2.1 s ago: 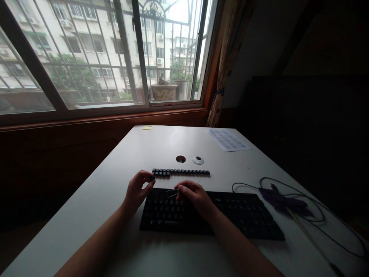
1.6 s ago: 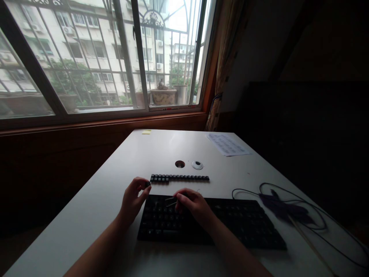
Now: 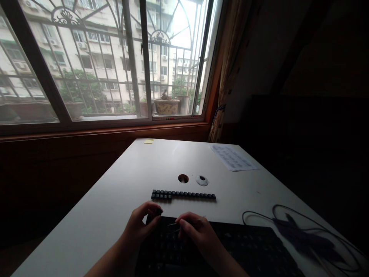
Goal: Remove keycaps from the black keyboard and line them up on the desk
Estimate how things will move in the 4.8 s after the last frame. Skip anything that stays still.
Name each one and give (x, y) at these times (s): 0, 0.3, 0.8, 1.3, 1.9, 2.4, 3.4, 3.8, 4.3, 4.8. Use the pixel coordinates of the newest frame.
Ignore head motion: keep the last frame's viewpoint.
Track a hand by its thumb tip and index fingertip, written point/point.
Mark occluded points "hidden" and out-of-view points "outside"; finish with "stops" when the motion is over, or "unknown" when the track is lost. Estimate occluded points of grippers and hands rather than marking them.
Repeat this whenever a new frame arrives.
wire keycap puller: (178, 225) (177, 225) (183, 228) (186, 230) (187, 229) (187, 230) (195, 232) (186, 231) (185, 230) (183, 205)
black keycap: (160, 212) (160, 211) (162, 214) (164, 217) (165, 216) (165, 217) (165, 221) (168, 224) (170, 224) (177, 203)
left hand: (159, 216)/(161, 212) (160, 215)/(161, 210) (162, 220)/(163, 214) (164, 222)/(166, 218) (164, 221)/(165, 216) (163, 222)/(166, 217) (167, 228)/(165, 219) (168, 230)/(167, 221) (169, 232)/(168, 221) (159, 217)/(162, 218)
right hand: (181, 220)/(176, 225) (179, 221)/(176, 227) (180, 226)/(178, 231) (181, 227)/(179, 233) (181, 228)/(177, 233) (180, 228)/(177, 234) (190, 222)/(183, 224) (175, 228)/(173, 223) (176, 229)/(173, 221) (179, 206)/(178, 203)

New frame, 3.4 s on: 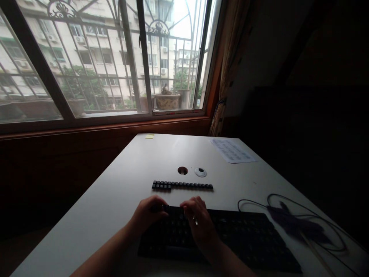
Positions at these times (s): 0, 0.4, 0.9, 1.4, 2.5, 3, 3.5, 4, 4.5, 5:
wire keycap puller: (191, 216) (184, 215) (183, 215) (182, 195) (182, 199) (182, 198) (181, 199) stops
black keycap: (165, 208) (168, 210) (169, 210) (177, 193) (173, 190) stops
left hand: (167, 214)/(165, 206) (168, 215)/(166, 207) (168, 217)/(167, 208) (159, 204)/(162, 205) stops
right hand: (187, 207)/(181, 210) (173, 213)/(171, 209) (175, 214)/(172, 208) (179, 195)/(177, 193) (182, 201)/(174, 190) (182, 200)/(175, 185) (182, 201)/(175, 191) (182, 200)/(173, 189) stops

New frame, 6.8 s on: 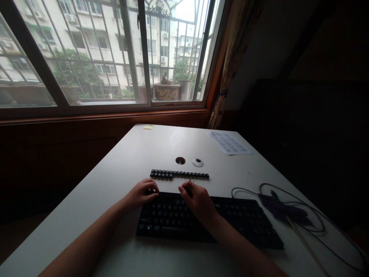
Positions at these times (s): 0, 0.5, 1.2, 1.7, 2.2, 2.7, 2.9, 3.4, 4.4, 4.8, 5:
wire keycap puller: (188, 189) (186, 192) (186, 194) (187, 195) (186, 194) (186, 195) (186, 194) (186, 193) (180, 194) (180, 190) (180, 190)
black keycap: hidden hidden hidden hidden (177, 203) (177, 203) (177, 203) (177, 202) (169, 200) (166, 198) (164, 197)
left hand: (158, 194)/(158, 194) (158, 196)/(159, 194) (159, 195)/(159, 194) (158, 195)/(159, 194) (158, 195)/(159, 195) (158, 195)/(159, 194) (158, 195)/(159, 194) (158, 195)/(159, 194) (166, 204)/(169, 203) (163, 201)/(167, 197) (163, 201)/(167, 197)
right hand: (181, 189)/(181, 191) (180, 190)/(181, 196) (176, 192)/(181, 197) (185, 188)/(187, 192) (185, 189)/(184, 190) (186, 188)/(187, 195) (188, 187)/(187, 194) (192, 182)/(189, 189) (189, 185)/(184, 189) (190, 182)/(184, 186) (190, 182)/(184, 186)

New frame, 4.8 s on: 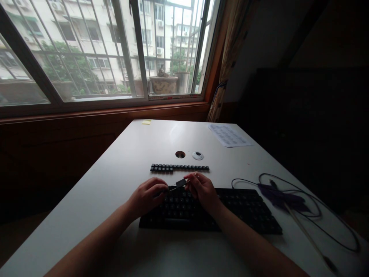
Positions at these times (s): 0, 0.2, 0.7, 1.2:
right hand: (191, 175)/(184, 179) (191, 175)/(185, 178) (191, 176)/(186, 179) (186, 182)/(183, 184)

